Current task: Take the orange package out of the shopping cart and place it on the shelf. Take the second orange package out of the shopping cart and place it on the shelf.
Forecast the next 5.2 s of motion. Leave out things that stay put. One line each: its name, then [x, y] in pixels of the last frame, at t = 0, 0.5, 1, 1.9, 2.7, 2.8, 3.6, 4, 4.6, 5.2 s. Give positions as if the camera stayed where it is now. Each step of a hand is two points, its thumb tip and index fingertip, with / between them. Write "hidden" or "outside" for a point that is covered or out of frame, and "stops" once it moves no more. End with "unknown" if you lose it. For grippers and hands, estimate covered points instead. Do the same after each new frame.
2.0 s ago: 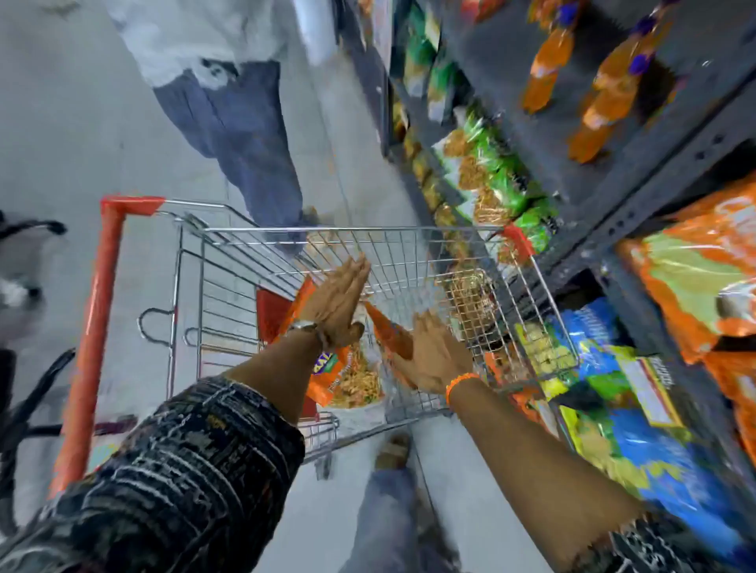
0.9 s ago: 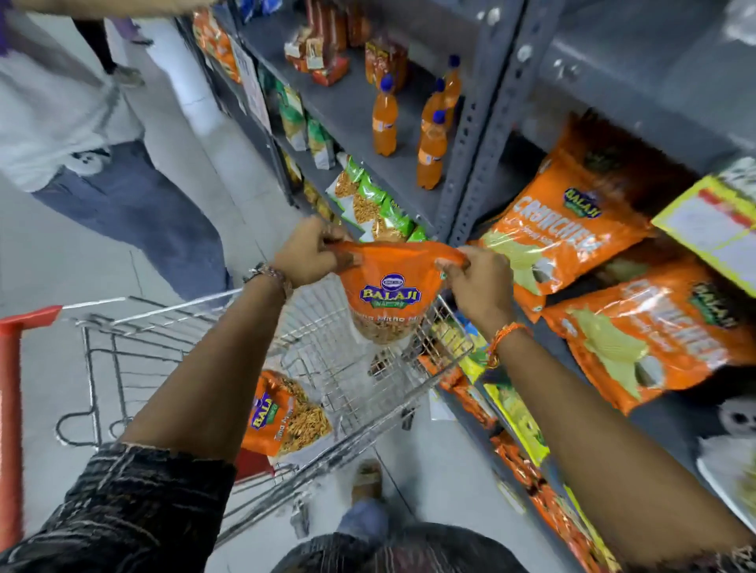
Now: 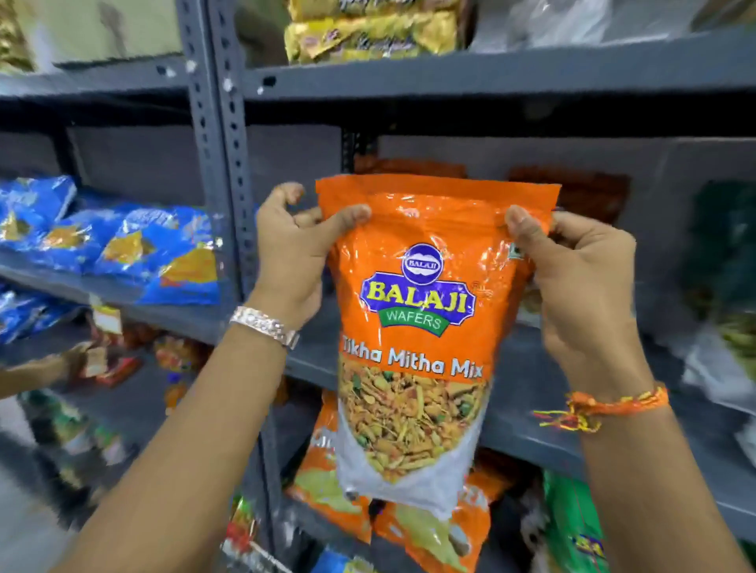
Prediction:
orange Balaji Tikha Mitha Mix pouch: [419, 337] [523, 269] [547, 266] [565, 259] stops
orange Balaji Tikha Mitha Mix pouch: outside outside outside outside outside outside outside outside outside [372, 301]
left hand: [369, 219]/[327, 201] [498, 170]/[460, 174] [519, 176]/[485, 179] [390, 221]/[365, 204] outside outside outside outside outside [321, 320]/[324, 320]
right hand: [510, 211]/[506, 236] [603, 164]/[609, 162] [618, 184]/[619, 200] [478, 219]/[517, 196] outside outside outside outside outside [376, 411]/[442, 382]

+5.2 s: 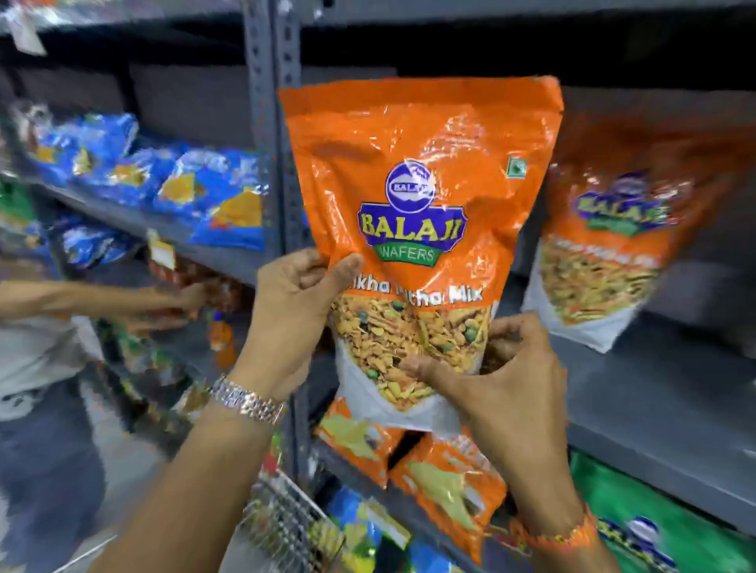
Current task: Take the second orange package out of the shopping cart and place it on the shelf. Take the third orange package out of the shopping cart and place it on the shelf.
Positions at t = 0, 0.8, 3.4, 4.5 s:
orange Balaji Tikha Mitha Mix pouch: [413, 254] [518, 240] hidden hidden
orange Balaji Tikha Mitha Mix pouch: hidden hidden outside [185, 497]
left hand: [358, 270]/[362, 271] [485, 226]/[461, 234] outside outside/[148, 532]
right hand: [406, 365]/[478, 346] [492, 304]/[554, 295] outside [235, 459]/[227, 456]

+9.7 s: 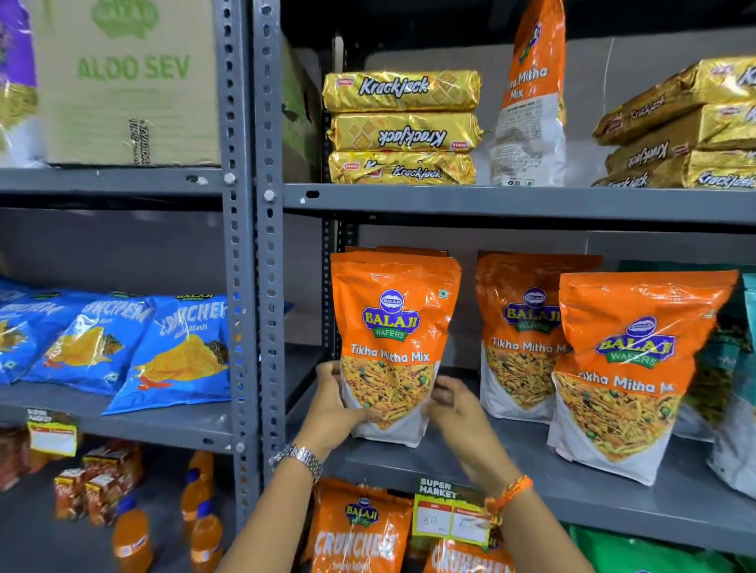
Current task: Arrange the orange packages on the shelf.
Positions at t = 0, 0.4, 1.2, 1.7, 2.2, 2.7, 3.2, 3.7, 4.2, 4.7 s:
orange Balaji Tikha Mitha Mix pouch: [390, 345] [391, 347] [379, 345] [369, 344] stops
orange Balaji Tikha Mitha Mix pouch: [626, 372] [626, 372] [626, 372] [624, 370] [623, 375] [617, 375] [579, 368] [544, 360] [532, 357] [529, 354]
left hand: [378, 415]/[348, 372] [390, 429]/[346, 370] [391, 424]/[337, 364] [531, 405]/[477, 358] [543, 396]/[514, 361] [544, 391]/[504, 361] [522, 322]/[524, 310] [499, 287]/[498, 287] [531, 398]/[516, 361] [527, 408]/[513, 367]
right hand: [424, 395]/[428, 377] [438, 277]/[432, 278] [449, 315]/[456, 298] [607, 443]/[673, 416] [618, 442]/[662, 395] [623, 455]/[653, 408] [589, 448]/[613, 403] [556, 443]/[590, 400] [548, 439]/[587, 398] [553, 447]/[583, 396]

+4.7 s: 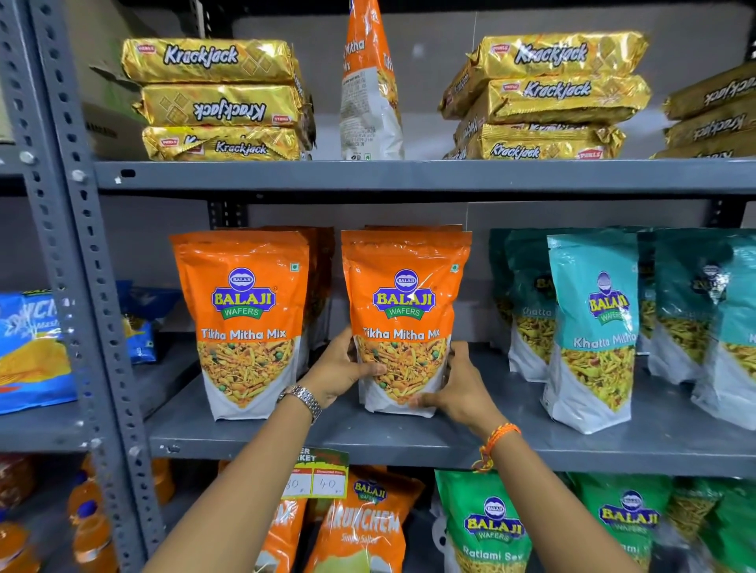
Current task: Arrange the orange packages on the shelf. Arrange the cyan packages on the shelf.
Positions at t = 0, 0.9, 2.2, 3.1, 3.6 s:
orange Balaji Tikha Mitha Mix pouch: [404, 321] [381, 323] stops
cyan Balaji Khatta Mitha Mix pouch: [593, 331] [593, 331] [573, 329] [559, 330] [559, 330]
left hand: [385, 371]/[376, 334] [550, 392]/[511, 348] [591, 409]/[539, 344] outside/[715, 353] [748, 399]/[707, 350]
right hand: [404, 403]/[439, 355] [616, 376]/[643, 356] [640, 394]/[664, 361] outside outside

